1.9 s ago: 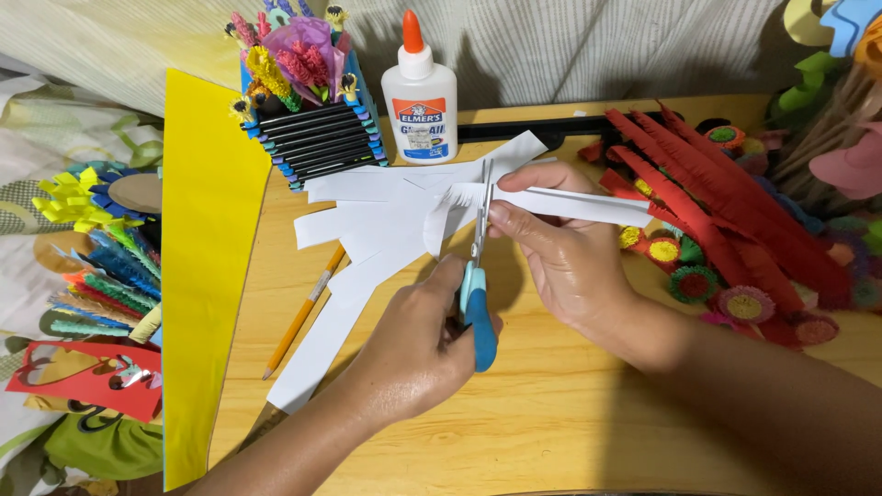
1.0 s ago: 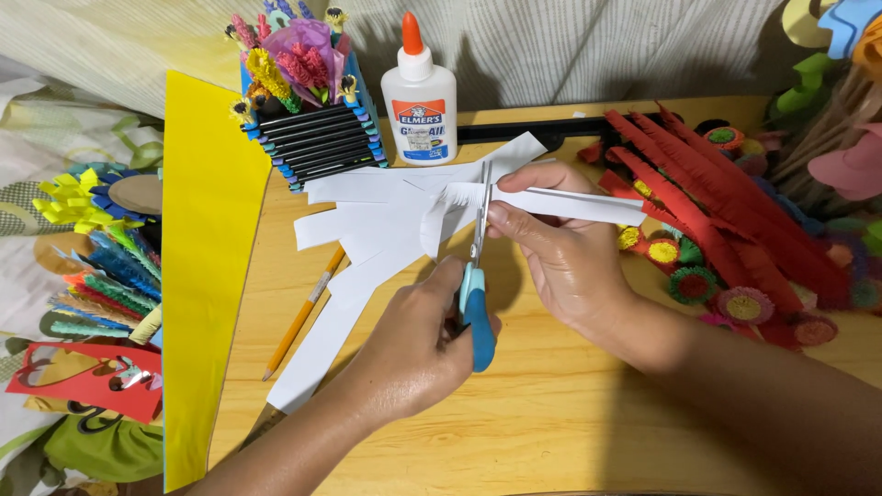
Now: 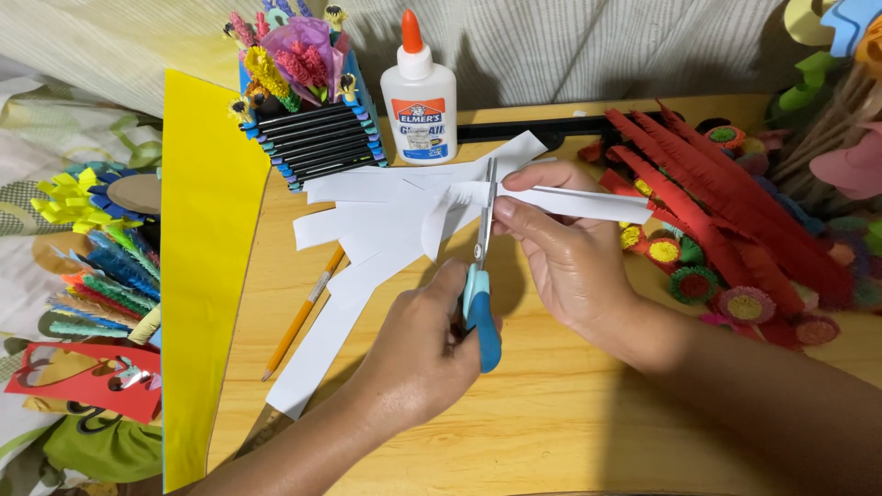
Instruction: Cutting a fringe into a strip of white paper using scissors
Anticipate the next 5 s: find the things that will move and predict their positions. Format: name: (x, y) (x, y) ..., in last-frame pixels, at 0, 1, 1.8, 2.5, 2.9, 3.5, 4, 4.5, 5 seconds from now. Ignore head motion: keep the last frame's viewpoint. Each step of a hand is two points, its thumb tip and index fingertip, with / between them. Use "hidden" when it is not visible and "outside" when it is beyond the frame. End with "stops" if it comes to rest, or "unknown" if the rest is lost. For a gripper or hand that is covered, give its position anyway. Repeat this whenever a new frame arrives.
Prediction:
folded white paper strip with fringe: (526, 198) (525, 197) (520, 200) (519, 198) (518, 197) (513, 198) stops

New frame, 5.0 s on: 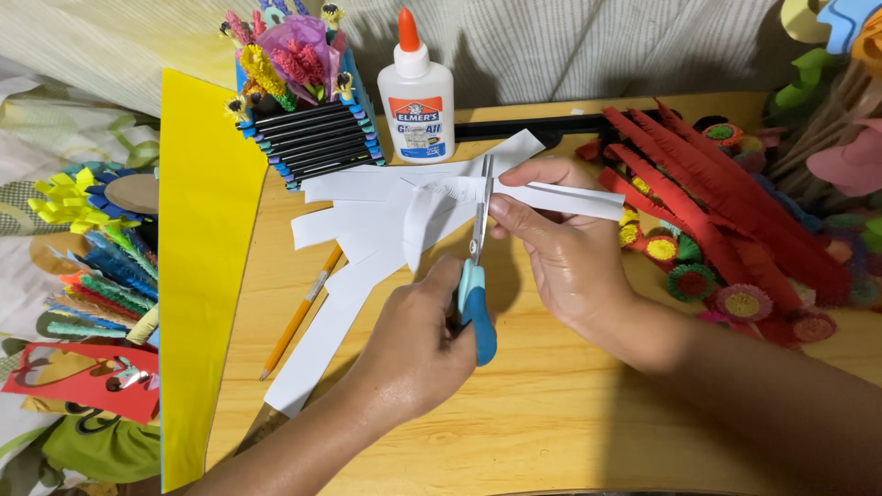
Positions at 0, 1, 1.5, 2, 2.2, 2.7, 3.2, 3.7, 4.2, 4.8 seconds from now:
blue-handled scissors: (474, 260) (474, 264) (476, 264) (475, 264) (477, 260) (476, 259) (475, 261) (454, 317) (482, 343) (482, 343)
folded white paper strip with fringe: (507, 192) (506, 195) (506, 195) (504, 194) (506, 190) (504, 189) (503, 189) (510, 170) (476, 218) (481, 224)
left hand: (474, 319)/(462, 310) (489, 322)/(467, 313) (484, 320)/(469, 309) (485, 322)/(472, 307) (484, 319)/(476, 311) (479, 318)/(469, 312) (476, 322)/(481, 318) (407, 352)/(393, 338) (426, 264)/(433, 280) (441, 280)/(457, 265)
right hand: (495, 204)/(511, 185) (496, 207)/(510, 187) (497, 206)/(511, 189) (495, 207)/(509, 188) (498, 203)/(512, 186) (495, 205)/(510, 186) (495, 205)/(511, 184) (526, 173)/(535, 160) (488, 216)/(490, 204) (512, 198)/(508, 191)

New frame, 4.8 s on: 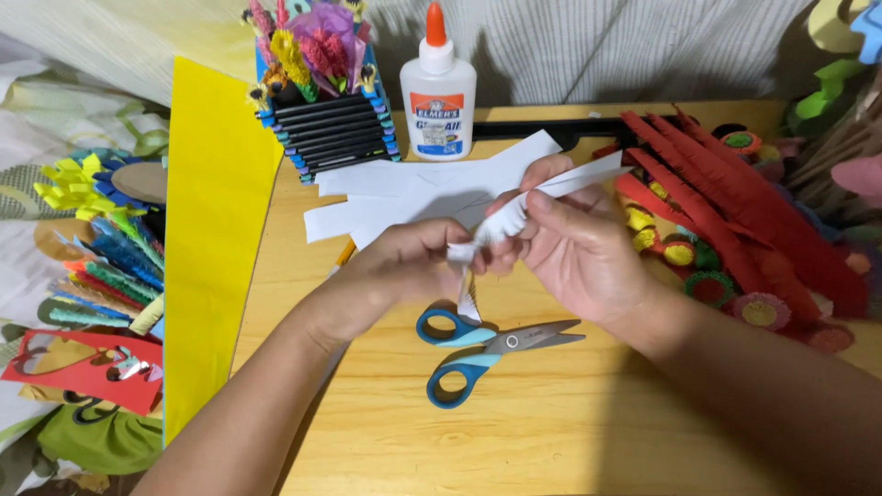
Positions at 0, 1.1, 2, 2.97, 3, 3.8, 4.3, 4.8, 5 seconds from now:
folded white paper strip with fringe: (503, 223) (479, 233) (475, 245) (464, 250) (462, 250) (473, 246) stops
left hand: (461, 278)/(476, 264) (449, 247)/(446, 253) (460, 242)/(463, 257) (446, 230)/(460, 251) (443, 228)/(458, 252) (457, 245)/(457, 254) (453, 248)/(456, 257) (450, 251)/(457, 260) (449, 254)/(452, 263)
right hand: (535, 198)/(531, 191) (500, 220)/(492, 212) (473, 253)/(463, 210) (478, 249)/(461, 223) (480, 247)/(463, 222) (463, 261)/(456, 210) (463, 265)/(454, 207) (477, 251)/(463, 215) (464, 273)/(452, 222)

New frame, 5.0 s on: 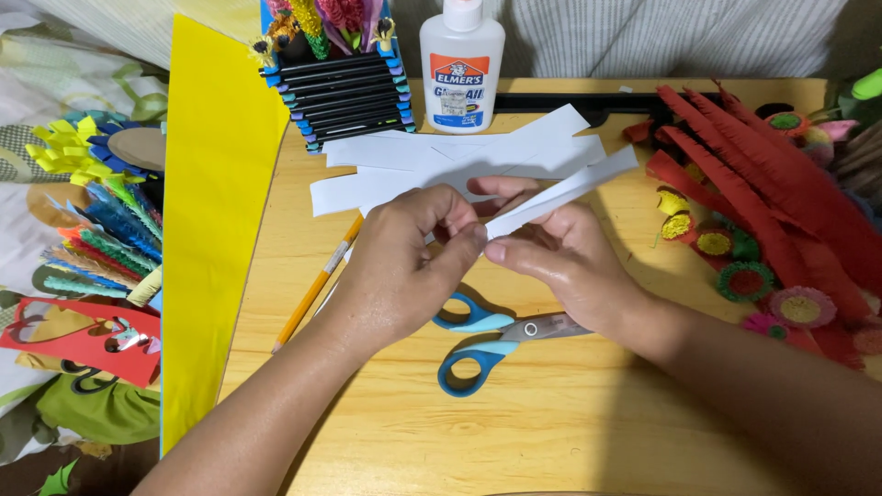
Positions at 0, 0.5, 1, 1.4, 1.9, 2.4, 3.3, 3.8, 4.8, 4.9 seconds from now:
right hand: (483, 254)/(471, 199) (496, 248)/(474, 209) (494, 235)/(476, 190) (480, 252)/(465, 209) (489, 255)/(480, 233) (493, 256)/(472, 209) (486, 260)/(487, 248) (499, 252)/(492, 241) (491, 259)/(494, 260) (495, 249)/(498, 253)

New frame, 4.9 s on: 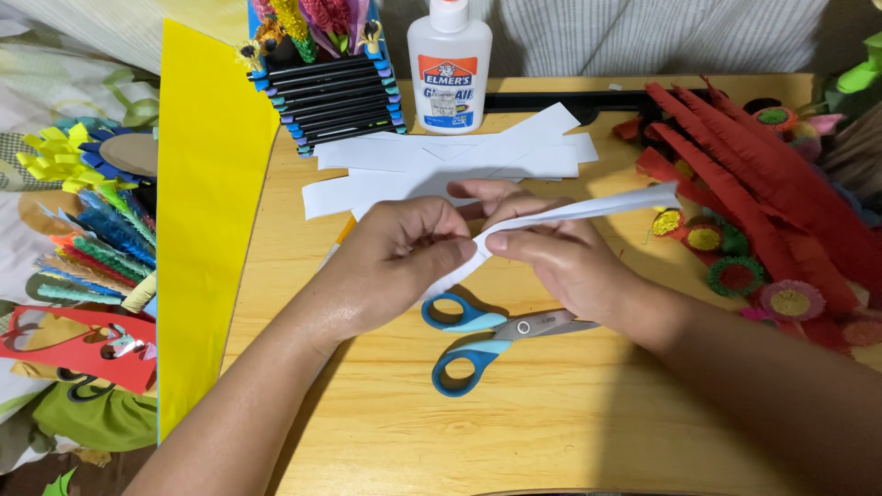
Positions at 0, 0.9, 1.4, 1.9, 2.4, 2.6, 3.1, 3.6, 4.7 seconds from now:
folded white paper strip with fringe: (482, 241) (483, 246) (483, 244) (486, 245) (486, 236) (489, 233) (493, 237) (496, 234) (501, 230)
right hand: (484, 247)/(488, 252) (484, 252)/(483, 254) (481, 255)/(483, 256) (469, 280)/(471, 264) (483, 255)/(487, 246) (479, 257)/(481, 245) (470, 260)/(475, 254) (471, 267)/(478, 248) (473, 260)/(477, 246)

